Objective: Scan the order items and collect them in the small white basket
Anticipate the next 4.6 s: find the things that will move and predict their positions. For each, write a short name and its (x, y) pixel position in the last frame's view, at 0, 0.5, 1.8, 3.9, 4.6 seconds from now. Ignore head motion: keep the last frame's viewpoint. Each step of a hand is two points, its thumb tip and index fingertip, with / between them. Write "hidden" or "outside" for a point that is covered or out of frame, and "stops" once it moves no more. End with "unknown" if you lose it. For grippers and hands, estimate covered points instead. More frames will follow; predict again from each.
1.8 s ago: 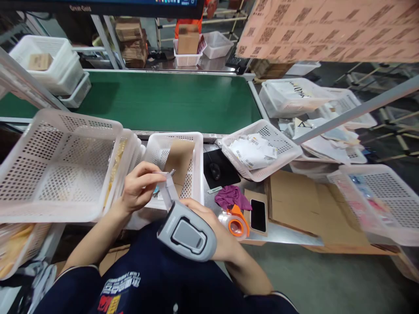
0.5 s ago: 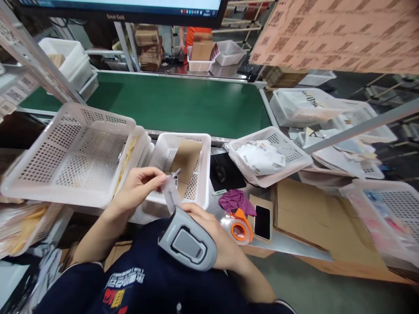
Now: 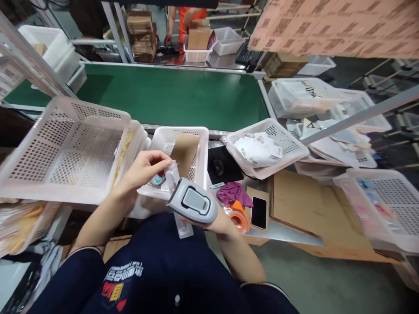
gray handheld barcode scanner: (193, 202) (197, 194) (206, 190) (197, 181) (177, 178)
left hand: (175, 162)/(170, 167) (179, 156)/(170, 163) (118, 137)/(117, 142) (117, 140)/(114, 145) (126, 129)/(120, 134)
right hand: (178, 221)/(175, 192) (181, 210)/(181, 185) (189, 200)/(191, 188) (179, 193)/(180, 179) (174, 190)/(174, 180)

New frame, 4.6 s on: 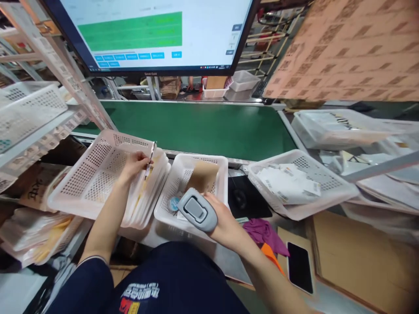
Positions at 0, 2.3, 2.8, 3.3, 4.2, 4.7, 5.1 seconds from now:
gray handheld barcode scanner: (198, 210) hidden (260, 235) (255, 239) (244, 248) stops
thin black pen-like tool in clear wrapper: (150, 160) (191, 192) (188, 193) (191, 197) (198, 205) (214, 221) (208, 220)
left hand: (153, 158)/(147, 162) (190, 205)/(187, 205) (188, 200)/(189, 204) (191, 204)/(194, 207) (194, 223)/(195, 220) (201, 225)/(204, 231) (189, 224)/(187, 220)

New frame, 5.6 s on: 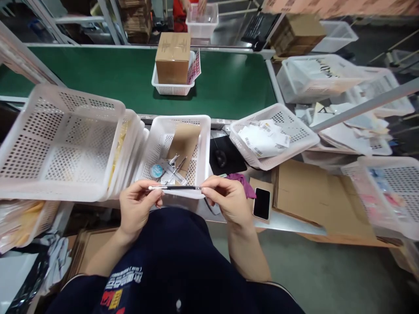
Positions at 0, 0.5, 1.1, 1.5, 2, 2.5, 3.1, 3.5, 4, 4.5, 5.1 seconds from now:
thin black pen-like tool in clear wrapper: (177, 188) (179, 185) (180, 182) (182, 181) (184, 181) (183, 178) (181, 181) (181, 182) (183, 186) (183, 182) (178, 177)
left hand: (162, 187)/(159, 187) (167, 185)/(162, 183) (165, 180)/(159, 181) (166, 180)/(161, 181) (168, 181)/(162, 179) (168, 178)/(164, 176) (169, 176)/(161, 178) (168, 181)/(162, 175) (163, 188)/(161, 180) (165, 184)/(164, 177) (164, 180)/(157, 169)
right hand: (199, 190)/(200, 188) (200, 188)/(200, 186) (203, 188)/(203, 186) (204, 187)/(205, 180) (207, 185)/(209, 187) (205, 178)/(208, 185) (202, 184)/(201, 183) (203, 186)/(202, 184) (203, 186)/(203, 184) (201, 181)/(201, 183) (199, 177)/(200, 175)

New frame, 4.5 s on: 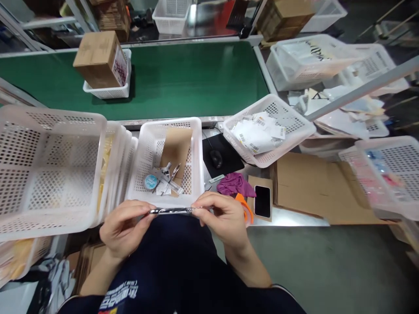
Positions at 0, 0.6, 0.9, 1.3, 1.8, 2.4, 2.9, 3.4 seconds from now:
thin black pen-like tool in clear wrapper: (170, 210) (164, 205) (167, 198) (167, 207) (172, 219) (171, 205) (142, 195) (83, 174)
left hand: (151, 212)/(148, 210) (150, 208)/(139, 200) (146, 205)/(137, 203) (155, 216)/(151, 213) (164, 229)/(168, 232) (165, 222)/(166, 226) unknown
right hand: (190, 208)/(191, 211) (188, 202)/(189, 200) (191, 196)/(191, 193) (180, 202)/(180, 199) (171, 210)/(170, 205) (177, 209)/(174, 199) unknown

